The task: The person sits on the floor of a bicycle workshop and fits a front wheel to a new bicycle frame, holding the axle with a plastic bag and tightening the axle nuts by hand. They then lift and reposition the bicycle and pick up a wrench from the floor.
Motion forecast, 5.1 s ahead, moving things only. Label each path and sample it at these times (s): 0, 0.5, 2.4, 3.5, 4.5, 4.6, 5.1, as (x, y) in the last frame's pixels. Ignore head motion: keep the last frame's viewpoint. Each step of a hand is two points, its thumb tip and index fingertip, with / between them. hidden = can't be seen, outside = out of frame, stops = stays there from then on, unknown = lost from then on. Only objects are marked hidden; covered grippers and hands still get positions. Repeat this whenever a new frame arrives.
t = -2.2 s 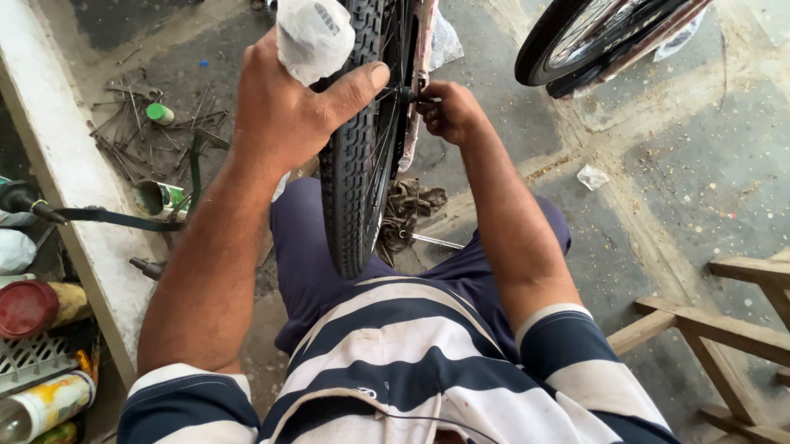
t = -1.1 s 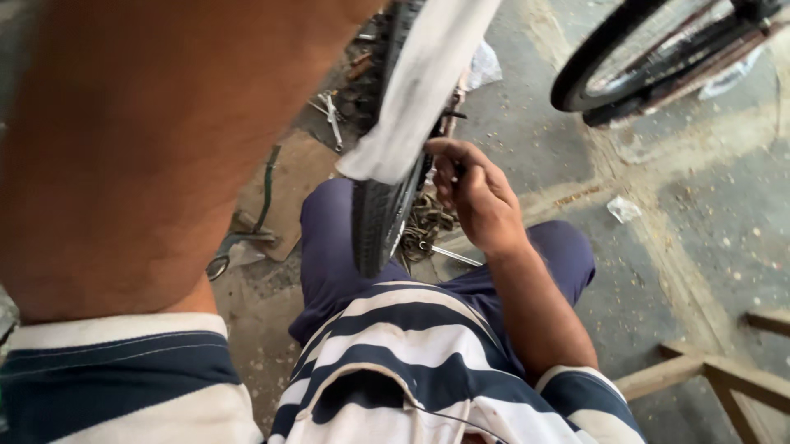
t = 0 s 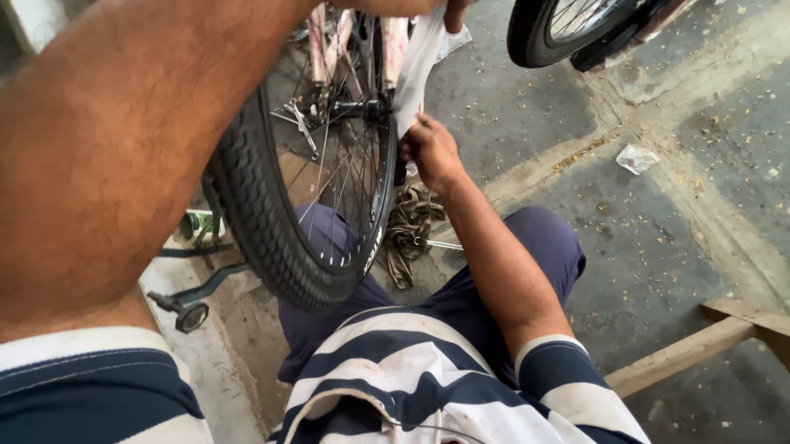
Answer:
kickstand wrapped in white plastic: (422, 59) (447, 104) (444, 103) hidden (450, 100) (449, 98) (459, 88)
left hand: (531, 14)/(500, 29) (643, 41)/(622, 22) unknown
right hand: (405, 119)/(396, 113) (404, 136)/(404, 141) (420, 142)/(422, 130) (440, 128)/(439, 118) (448, 127)/(453, 112) (446, 121)/(451, 116) (443, 119)/(443, 112)

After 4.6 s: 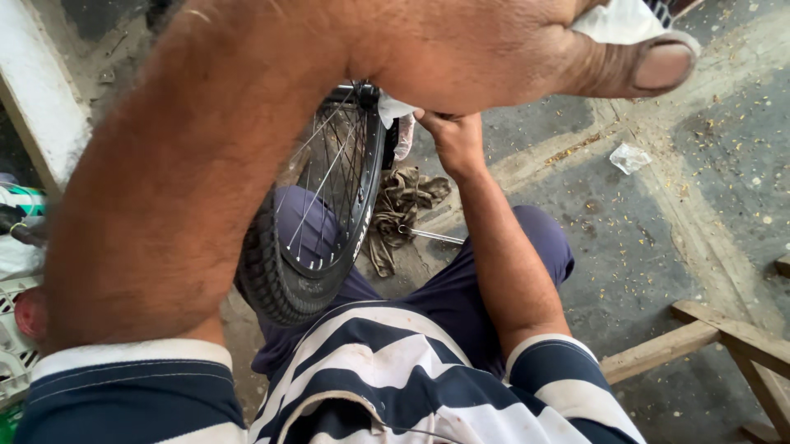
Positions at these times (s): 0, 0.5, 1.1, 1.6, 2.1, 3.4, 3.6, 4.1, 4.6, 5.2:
kickstand wrapped in white plastic: (397, 110) (410, 99) (422, 86) (423, 87) (428, 81) (432, 69) (433, 68) (439, 65) (460, 54) (535, 81)
left hand: (614, 65)/(553, 62) (649, 66)/(580, 65) (660, 55)/(583, 62) (659, 48)/(576, 60) (652, 45)/(560, 70) (653, 41)/(602, 38) (651, 41)/(609, 32) (647, 60)/(627, 35) (701, 25)/outside (733, 53)/outside
right hand: (415, 110)/(421, 106) (411, 110)/(411, 102) (406, 110)/(407, 101) (410, 100)/(406, 109) (409, 108)/(408, 111) (418, 90)/(412, 111) (431, 92)/(415, 101) (439, 86)/(430, 86) (431, 86)/(426, 94) (403, 81)/(407, 93)

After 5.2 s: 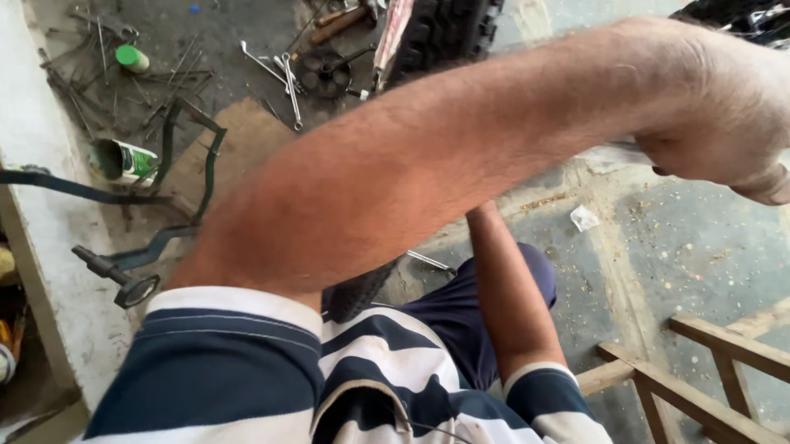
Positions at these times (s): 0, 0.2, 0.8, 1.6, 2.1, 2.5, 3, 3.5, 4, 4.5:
kickstand wrapped in white plastic: (615, 154) (621, 144) (628, 148) (607, 156) (588, 156) (725, 165) (719, 165) (553, 148) (563, 160) (570, 150)
left hand: outside outside outside outside/(785, 158) (776, 199)/(758, 174) (749, 191)/(725, 169) (755, 197)/(731, 173) (731, 193)/(720, 166) (732, 207)/(746, 171) (736, 203)/(780, 170)
right hand: (439, 119)/(438, 130) (440, 120)/(440, 128) (437, 116)/(437, 121) (426, 126)/(427, 120) (431, 134)/(435, 123) (437, 135)/(452, 117) (423, 141)/(421, 126) (441, 129)/(426, 132) (422, 143)/(428, 120) (405, 209)/(408, 210)

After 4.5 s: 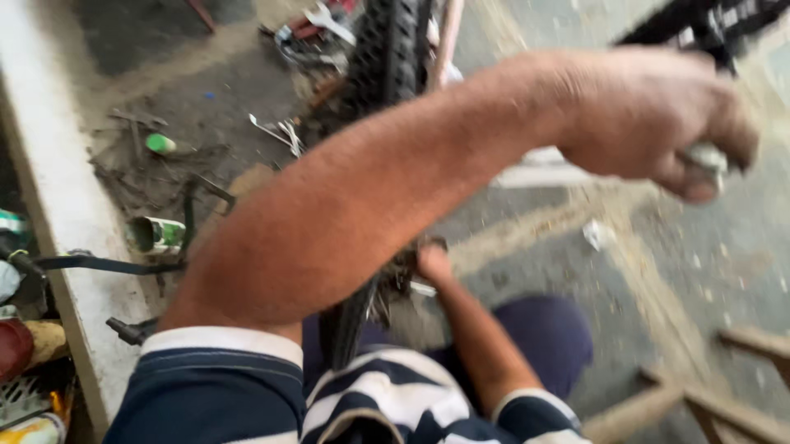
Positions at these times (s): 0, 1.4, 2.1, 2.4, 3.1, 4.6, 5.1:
kickstand wrapped in white plastic: (543, 171) (569, 181) (580, 188) (565, 181) (502, 182) (649, 187) (639, 183)
left hand: (714, 206)/(754, 169) (708, 199)/(707, 193) (719, 202)/(733, 176) (720, 207)/(754, 188) (668, 221)/(696, 190) (659, 224)/(690, 191) (658, 225)/(691, 186)
right hand: (413, 241)/(417, 241) (432, 196)/(431, 183) (417, 178)/(419, 163) (429, 196)/(425, 186) (424, 178)/(419, 169) (416, 186)/(417, 167) (424, 194)/(416, 188)

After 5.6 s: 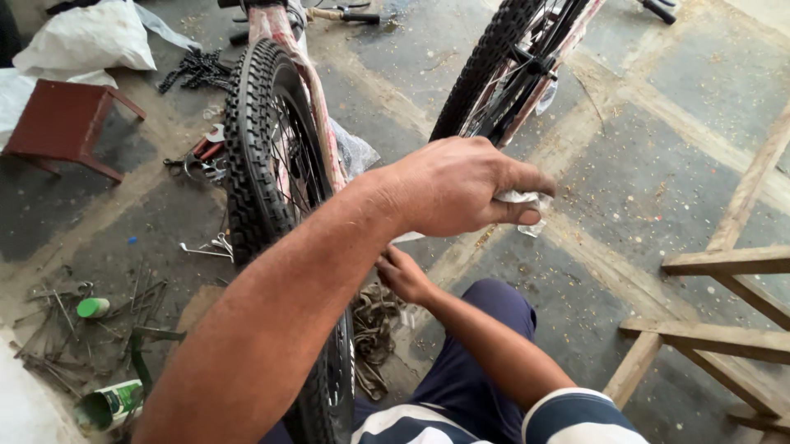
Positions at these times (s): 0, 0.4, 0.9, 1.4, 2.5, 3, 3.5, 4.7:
kickstand wrapped in white plastic: (518, 197) (397, 238) (462, 232) (398, 236) (406, 233) (429, 226) (455, 223) (474, 207)
silver offset ring wrench: hidden (386, 313) (367, 319) (385, 312) (390, 302) (399, 305) (407, 320) hidden
left hand: (544, 228)/(553, 187) (532, 217)/(545, 190) (524, 227)/(536, 195) (531, 215)/(539, 181) (540, 213)/(549, 179) (550, 213)/(559, 177) (565, 213)/(579, 179) (578, 169)/(563, 163)
right hand: (374, 252)/(367, 250) (361, 261)/(355, 267) (348, 264)/(345, 272) (360, 258)/(353, 259) (368, 256)/(366, 265) (378, 263)/(372, 266) (384, 261)/(380, 272) (366, 246)/(366, 248)

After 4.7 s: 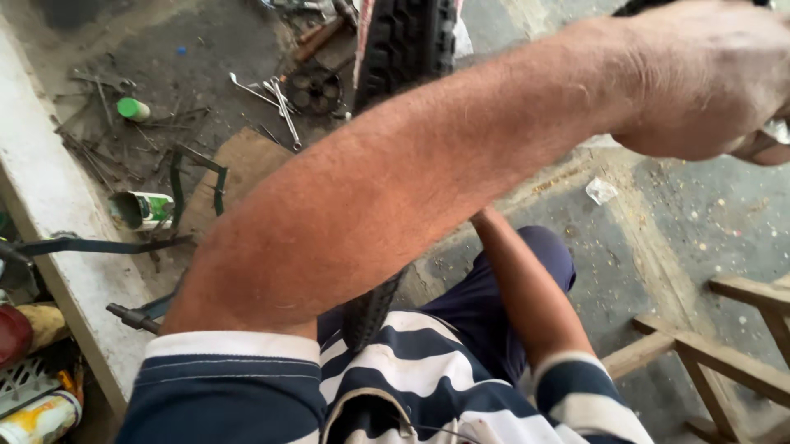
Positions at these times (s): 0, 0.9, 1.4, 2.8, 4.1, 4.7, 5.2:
kickstand wrapped in white plastic: (600, 142) (726, 130) (717, 128) (708, 127) (756, 129) (751, 138) (774, 141)
silver offset ring wrench: hidden (436, 235) (438, 234) hidden hidden hidden (444, 252)
left hand: (781, 140)/(758, 125) (750, 157)/(775, 120) (741, 154)/(767, 120) (739, 158)/(768, 120) (752, 136)/(727, 133) (736, 131)/(751, 130) outside/(786, 127)
right hand: (432, 144)/(428, 146) (432, 181)/(423, 185) (437, 175)/(426, 175) (437, 151)/(431, 143) (419, 142)/(417, 128) (432, 143)/(421, 132) (435, 185)/(428, 173)

